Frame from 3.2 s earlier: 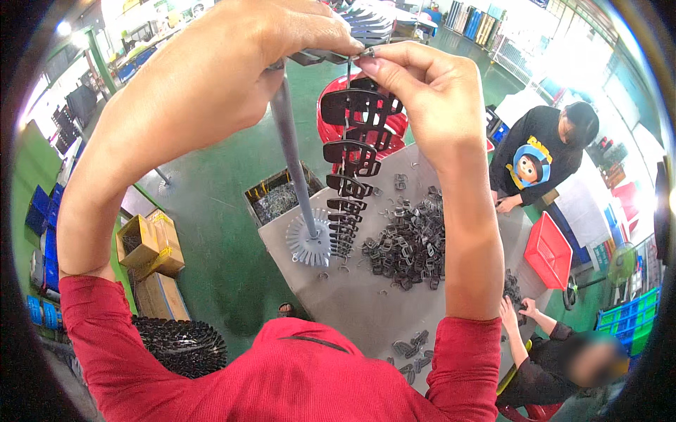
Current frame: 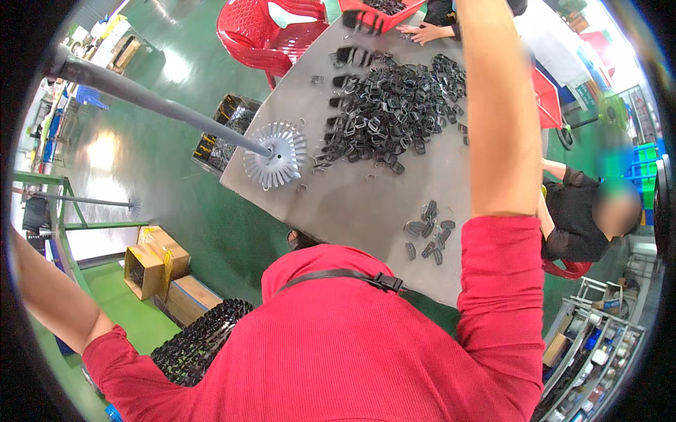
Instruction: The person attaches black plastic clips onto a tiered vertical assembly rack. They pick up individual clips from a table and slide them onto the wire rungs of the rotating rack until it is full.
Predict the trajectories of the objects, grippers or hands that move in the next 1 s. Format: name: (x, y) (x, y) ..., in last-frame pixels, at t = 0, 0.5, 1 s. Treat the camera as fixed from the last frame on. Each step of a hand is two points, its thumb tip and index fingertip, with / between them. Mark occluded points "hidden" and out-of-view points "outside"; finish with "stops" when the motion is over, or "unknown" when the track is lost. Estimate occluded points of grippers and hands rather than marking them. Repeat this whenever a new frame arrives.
wire strung with black plastic clips: (346, 79) (376, 84) hidden
right hand: outside (389, 19)/(391, 9) (96, 66)/(120, 43)

